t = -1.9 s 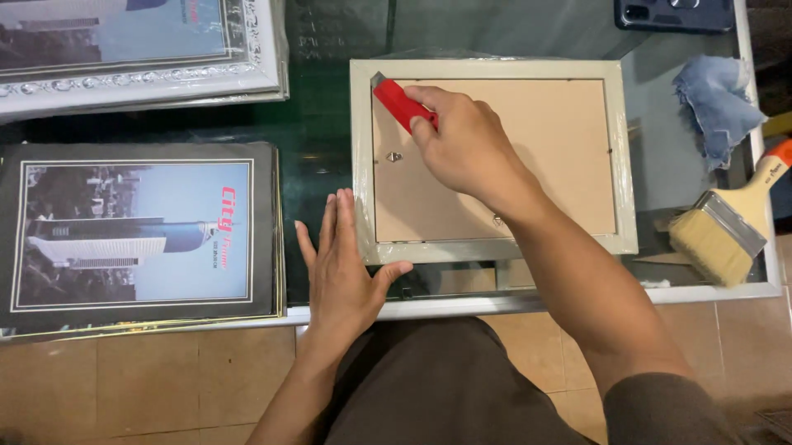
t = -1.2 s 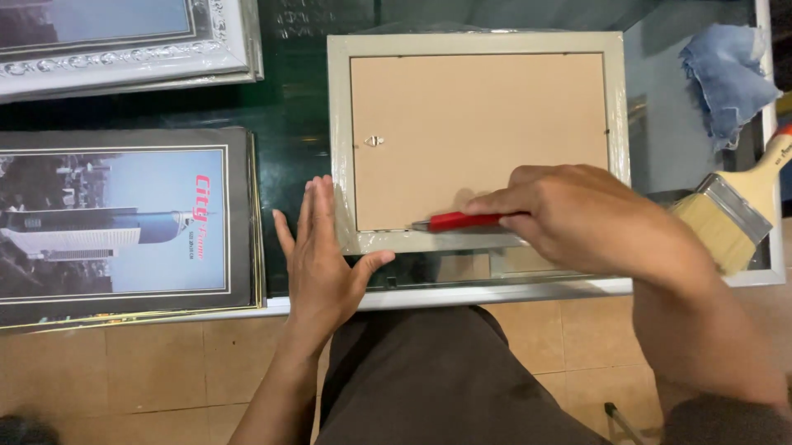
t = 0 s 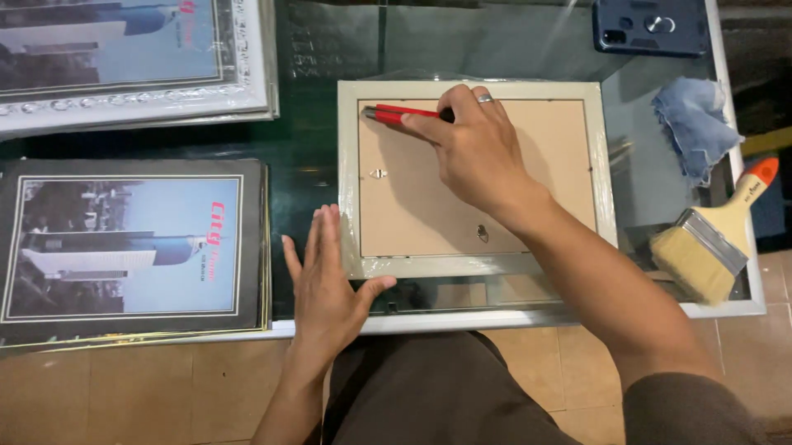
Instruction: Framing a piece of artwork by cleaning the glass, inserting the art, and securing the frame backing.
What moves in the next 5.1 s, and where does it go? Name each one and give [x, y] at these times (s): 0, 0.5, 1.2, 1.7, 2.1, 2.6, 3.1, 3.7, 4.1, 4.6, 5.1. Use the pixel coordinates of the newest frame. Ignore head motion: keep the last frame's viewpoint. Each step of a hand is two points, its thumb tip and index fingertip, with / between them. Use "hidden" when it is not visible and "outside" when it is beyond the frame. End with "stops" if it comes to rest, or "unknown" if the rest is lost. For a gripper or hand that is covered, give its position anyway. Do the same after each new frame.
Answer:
red utility knife: [406, 117] [528, 100] [668, 153] stops
left hand: [393, 280]/[324, 209] [391, 277]/[324, 209] [375, 234]/[327, 179] [364, 225]/[331, 181] [355, 189]/[340, 178] [358, 185]/[345, 190] [400, 97]/[400, 91] [401, 110]/[402, 100] [399, 107]/[399, 105] [414, 257]/[414, 252] [412, 270]/[411, 263]
right hand: [438, 137]/[409, 125] [558, 116]/[540, 111] [643, 203]/[646, 163] [610, 196]/[606, 179] [599, 176]/[605, 174] [597, 172]/[600, 177] [562, 102]/[563, 95] [554, 110]/[554, 103] [551, 111]/[553, 105] [554, 270]/[555, 260] [549, 261]/[548, 258]

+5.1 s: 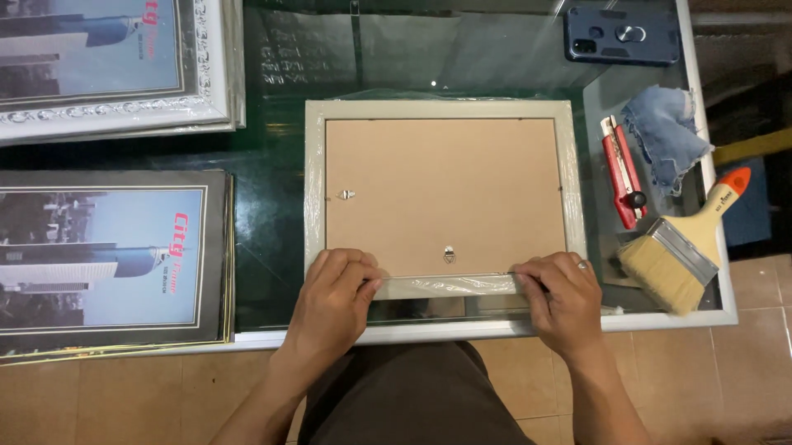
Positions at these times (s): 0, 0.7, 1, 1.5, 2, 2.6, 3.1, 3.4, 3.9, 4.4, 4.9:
left hand: [377, 283]/[376, 277] [375, 284]/[371, 279] [375, 283]/[373, 278] [374, 287]/[372, 282] [328, 202]/[319, 199] [340, 133]/[335, 128] [364, 113]/[362, 107] [367, 113]/[360, 109] [315, 183]/[307, 187] [310, 186]/[306, 189] [368, 272]/[363, 270]
right hand: [521, 273]/[519, 270] [522, 276]/[522, 273] [527, 279]/[528, 276] [526, 281]/[526, 278] [556, 191]/[569, 194] [538, 137]/[541, 131] [520, 115]/[522, 109] [522, 115]/[525, 110] [561, 181]/[572, 187] [567, 185]/[574, 183] [507, 279]/[508, 264]

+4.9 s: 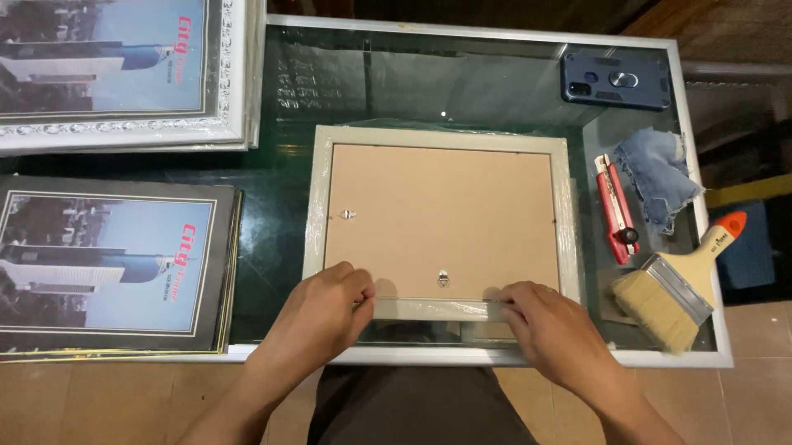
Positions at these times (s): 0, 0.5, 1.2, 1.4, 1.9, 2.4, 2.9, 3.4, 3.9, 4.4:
brown backing board: [442, 221] [442, 221] [442, 221] [442, 221] [442, 221] [442, 221] [452, 232] [445, 229] [430, 212] [455, 166]
left hand: [367, 302]/[362, 300] [365, 232]/[362, 229] [373, 145]/[368, 145] [360, 148]/[354, 147] [338, 216]/[326, 210] [341, 222]/[326, 225] [336, 225]/[318, 225] [339, 208]/[322, 210] [326, 168]/[340, 153] [335, 157]/[338, 129]
right hand: [504, 315]/[505, 300] [527, 240]/[525, 229] [515, 151]/[519, 148] [529, 148]/[533, 144] [545, 142]/[547, 141] [541, 146]/[543, 145] [540, 145]/[542, 145] [492, 162]/[500, 152] [518, 157]/[527, 137] [566, 155]/[569, 113]

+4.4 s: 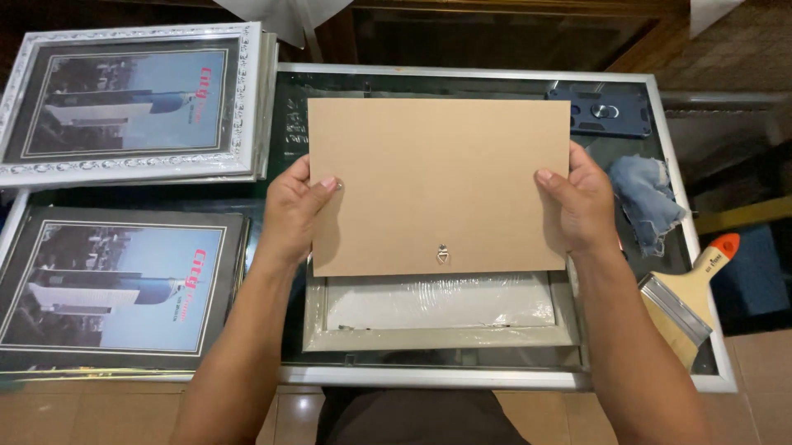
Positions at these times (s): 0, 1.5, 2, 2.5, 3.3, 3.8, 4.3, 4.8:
beige picture frame: [439, 253] [434, 252] [411, 235] [379, 178] [395, 243] [405, 278] [424, 278] [429, 281]
brown backing board: [439, 185] [673, 68] [687, 76] [669, 70] [669, 74] [631, 78] [594, 82] [600, 91]
clear plastic film: [439, 299] [439, 299] [414, 236] [380, 179] [394, 241] [407, 274] [425, 273] [431, 278]
white paper sheet: [439, 300] [439, 300] [414, 236] [382, 180] [395, 243] [405, 278] [424, 277] [429, 281]
left hand: [331, 179]/[335, 155] [438, 179]/[438, 159] [416, 161]/[412, 135] [280, 172]/[279, 156] [339, 293]/[337, 279] [378, 364]/[382, 348] [387, 375]/[409, 380] [368, 363]/[320, 292]
right hand: [540, 174]/[541, 138] [748, 151]/[757, 122] [752, 150]/[760, 127] [727, 155]/[730, 127] [717, 164]/[728, 134] [694, 155]/[696, 127] [670, 151]/[674, 124] [680, 158]/[682, 135]

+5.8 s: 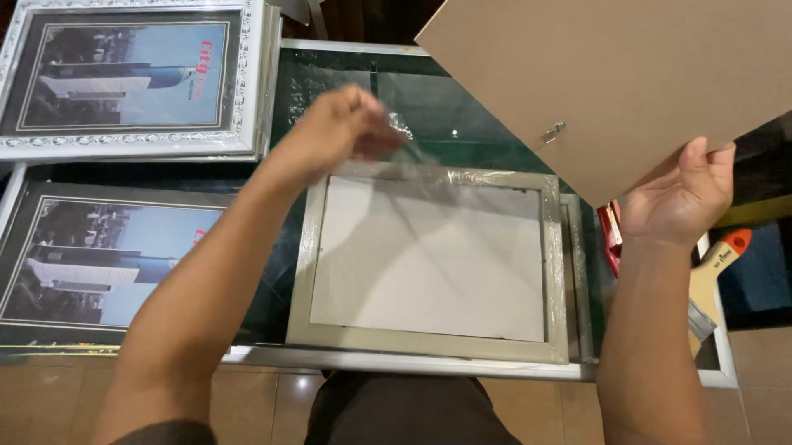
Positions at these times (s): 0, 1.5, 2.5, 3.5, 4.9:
beige picture frame: [429, 257] [429, 257] [429, 257] [429, 257] [445, 250]
brown backing board: [606, 62] [423, 110] stops
clear plastic film: [427, 179] [429, 114] [443, 133] [441, 114] [442, 133]
white paper sheet: [429, 257] [429, 257] [429, 257] [429, 257] [444, 249]
left hand: [378, 102]/[382, 112] [356, 77]/[356, 86] [367, 113]/[343, 83] [420, 134]/[406, 87] [357, 149]/[330, 116]
right hand: [697, 138]/[707, 114] [484, 126]/[473, 93] [532, 111]/[537, 94] [476, 167]/[480, 135] [530, 202]/[554, 162]

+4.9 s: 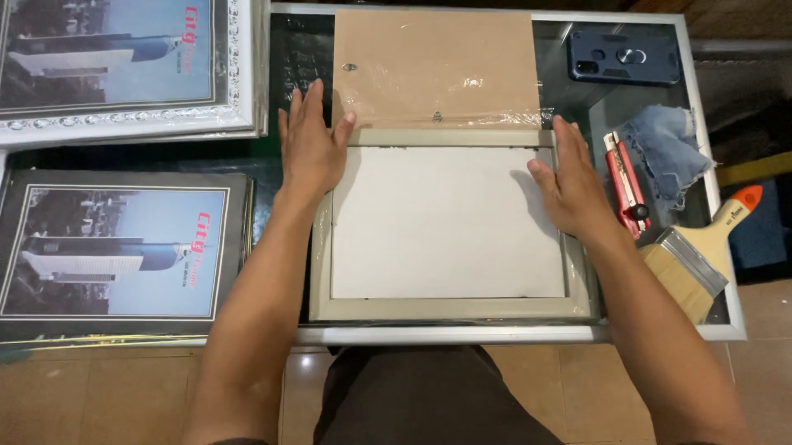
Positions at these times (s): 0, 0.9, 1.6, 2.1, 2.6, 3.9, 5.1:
white paper sheet: [448, 221] [449, 226] [606, 178] outside [544, 435] hidden hidden
left hand: [347, 118]/[315, 83] [375, 246]/[367, 190] [326, 214]/[268, 142] [339, 255]/[323, 209] [336, 259]/[321, 214] [327, 256]/[304, 211] [320, 259]/[307, 220]
right hand: [531, 167]/[555, 123] [514, 245]/[520, 189] [747, 276]/[731, 274] outside outside [692, 401]/[704, 402] [652, 206]/[673, 191]

